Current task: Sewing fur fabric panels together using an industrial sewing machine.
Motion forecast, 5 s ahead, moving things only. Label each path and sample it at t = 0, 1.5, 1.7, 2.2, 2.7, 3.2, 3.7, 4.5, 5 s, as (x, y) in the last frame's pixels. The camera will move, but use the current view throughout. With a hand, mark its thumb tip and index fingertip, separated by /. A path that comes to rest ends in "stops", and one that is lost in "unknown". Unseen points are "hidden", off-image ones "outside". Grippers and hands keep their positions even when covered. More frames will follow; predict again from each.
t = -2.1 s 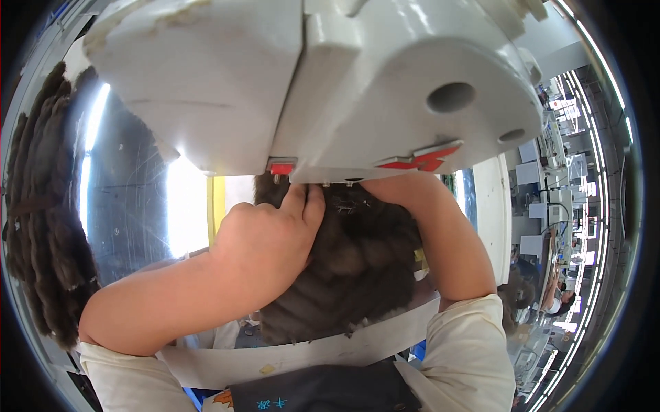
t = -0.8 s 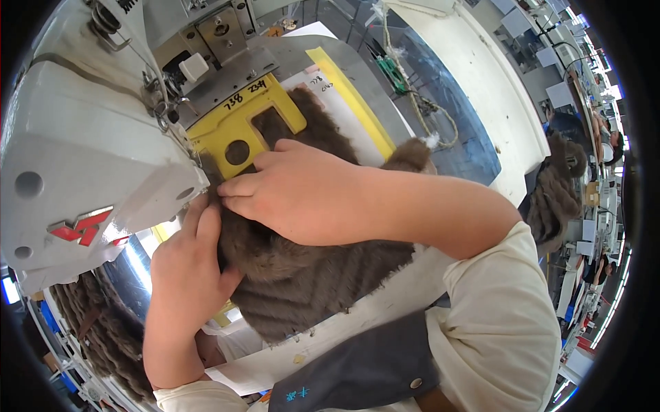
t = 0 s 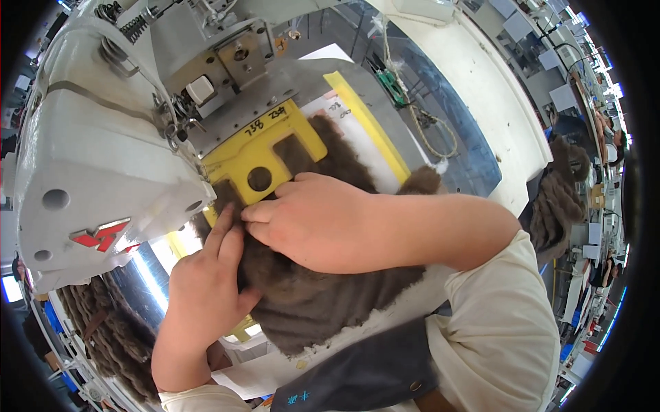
brown quilted fur panel: (315, 270) (261, 274) stops
stuffed brown fur handle: (276, 278) (237, 318) (242, 323) (259, 272) (256, 314) (235, 312) (229, 309) (225, 313) (224, 315)
green thread snips: (389, 82) (389, 82) (389, 82) (389, 82) (389, 82) (389, 82) (390, 82) (330, 172) (329, 208)
left hand: (247, 291)/(235, 230) (321, 322)/(309, 304) (351, 328)/(327, 308) (259, 263)/(251, 276) (333, 275)/(310, 255) (312, 272)/(290, 251) (284, 268)/(275, 252) (270, 263)/(264, 246) (265, 262)/(265, 242)
right hand: (288, 245)/(279, 231) (358, 311)/(350, 303) (368, 305)/(358, 298) (357, 254)/(360, 215) (358, 258)/(356, 236) (329, 271)/(302, 247) (393, 79)/(402, 70) (342, 178)/(318, 152) (364, 219)/(335, 194)

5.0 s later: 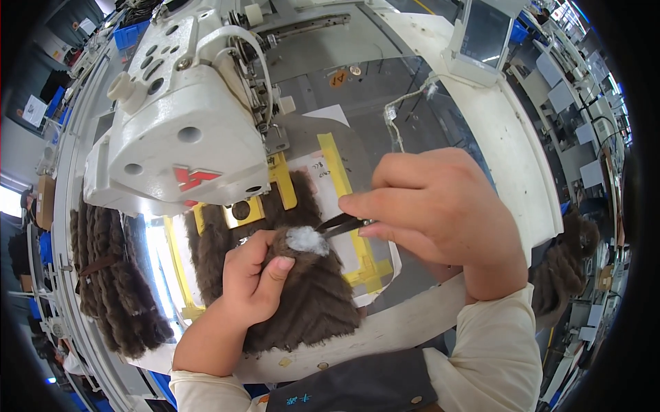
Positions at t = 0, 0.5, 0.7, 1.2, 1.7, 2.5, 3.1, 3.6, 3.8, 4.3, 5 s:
green thread snips: (353, 220) (337, 247) (334, 254) (330, 260) (340, 253) (325, 270) (325, 277) (335, 264) (339, 259) (381, 197) (411, 147)
left hand: (288, 254)/(292, 241) (300, 264)/(298, 250) (305, 267)/(302, 251) (299, 273)/(295, 259) (293, 272)/(291, 260) (294, 277)/(293, 263) (293, 276)/(293, 264) (298, 277)/(298, 264) (298, 275)/(298, 261) (298, 275)/(297, 264) (294, 263)/(295, 250)
right hand: (376, 235)/(360, 209) (358, 249)/(360, 249) (352, 261)/(356, 256) (359, 260)/(345, 245) (374, 261)/(376, 250) (364, 275)/(359, 257) (367, 269)/(373, 258) (364, 277)/(370, 266) (383, 263)/(393, 252) (364, 277)/(373, 266) (310, 282)/(304, 240)

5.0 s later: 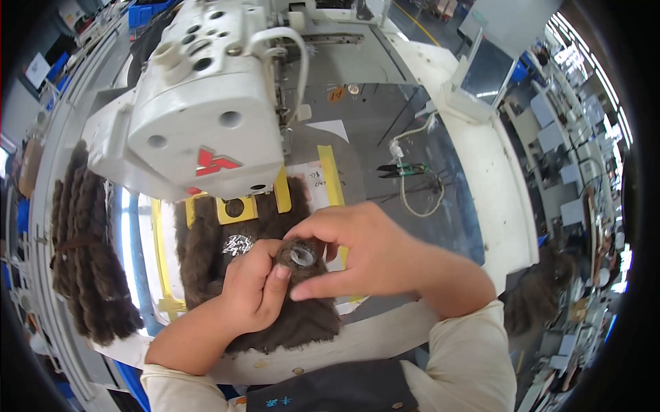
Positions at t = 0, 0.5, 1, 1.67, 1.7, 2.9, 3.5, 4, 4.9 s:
stuffed brown fur handle: (227, 290) (236, 291) (261, 293) stops
left hand: (285, 264)/(287, 251) (300, 260)/(294, 240) (261, 252)/(275, 221) (266, 244)/(273, 218) (265, 244)/(273, 219) (260, 230)/(262, 221) (258, 228)/(262, 218) (264, 227)/(264, 219) (265, 229)/(263, 221)
right hand: (302, 283)/(299, 242) (309, 233)/(314, 220) (270, 202)/(270, 187) (280, 188)/(286, 173) (282, 189)/(286, 174) (284, 190)/(284, 172) (290, 183)/(289, 169) (307, 226)/(290, 210) (312, 219)/(293, 205)

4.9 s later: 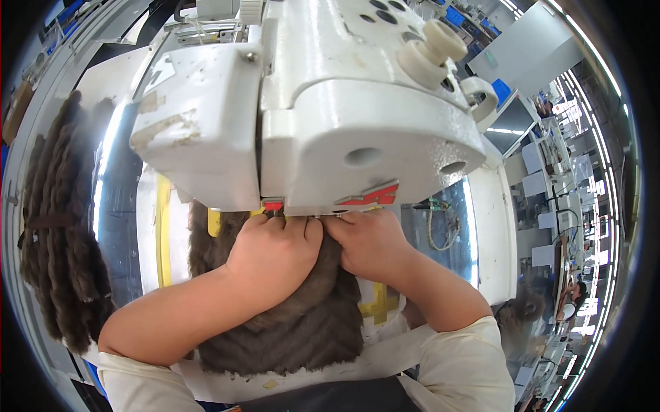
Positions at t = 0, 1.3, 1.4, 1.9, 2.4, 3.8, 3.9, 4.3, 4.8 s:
brown quilted fur panel: (276, 288) (288, 292) (286, 291) (281, 284) (278, 275) (280, 287) (279, 288) (281, 294) (287, 298)
stuffed brown fur handle: (284, 311) (293, 320) (293, 317) (297, 315) (297, 302) (272, 304) (266, 304) (270, 310) (277, 322)
left hand: (298, 246)/(299, 238) (294, 269)/(318, 238) (294, 269)/(317, 236) (306, 274)/(325, 236) (303, 261)/(323, 228) (276, 242)/(295, 218) (276, 242)/(295, 217) (273, 255)/(295, 226) (264, 296)/(306, 240)
right hand: (344, 240)/(327, 223) (341, 239)/(328, 221) (344, 238)/(325, 218) (353, 230)/(328, 213) (358, 219)/(344, 205) (334, 240)/(317, 223) (332, 240)/(316, 222) (326, 253)/(317, 237) (332, 261)/(328, 253)

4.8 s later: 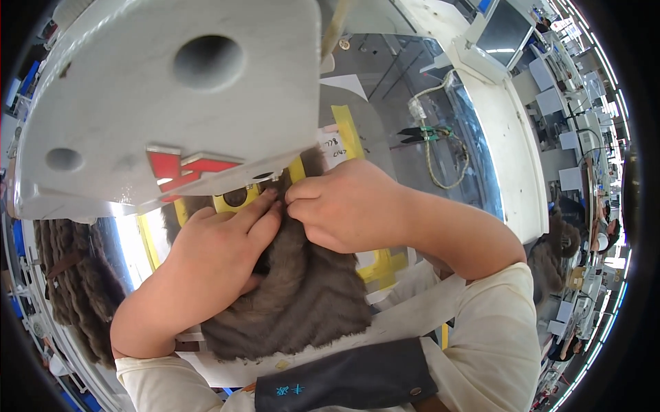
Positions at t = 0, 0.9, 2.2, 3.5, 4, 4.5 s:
brown quilted fur panel: (278, 273) (305, 275) (345, 266) (540, 274) (521, 269) hidden
stuffed brown fur handle: (263, 304) (273, 281) (316, 262) (547, 292) (526, 266) hidden
left hand: (248, 277)/(273, 209) (269, 279)/(279, 239) (323, 292)/(303, 273) (332, 342)/(332, 294) (332, 320)/(325, 278) (294, 302)/(280, 292)
right hand: (315, 225)/(308, 217) (307, 218)/(308, 211) (364, 208)/(373, 200) (589, 264)/(590, 261) (548, 271)/(550, 258) unknown

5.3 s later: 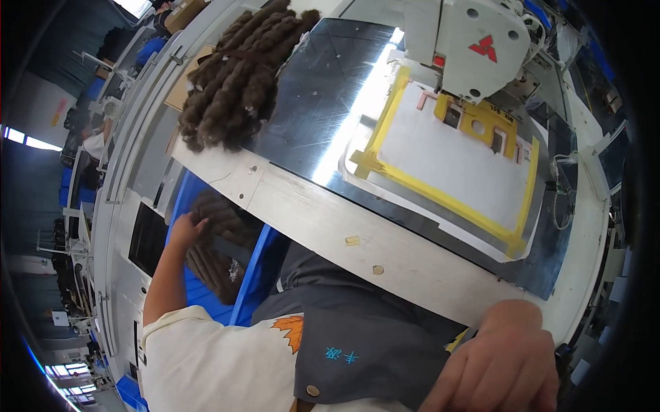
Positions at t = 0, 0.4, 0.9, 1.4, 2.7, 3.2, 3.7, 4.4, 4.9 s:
brown fur panel with black straps: (219, 252) (215, 244) (216, 241) (221, 239) (461, 226) (461, 263) (464, 289) (419, 252) (425, 242)
left hand: (207, 220)/(197, 220) (239, 255)/(235, 235) (241, 266)/(247, 251) (232, 275)/(242, 255) (302, 140)/(314, 83) (354, 172)/(398, 158) (351, 227)/(368, 239) (410, 170)/(421, 165) (409, 112)/(395, 117)

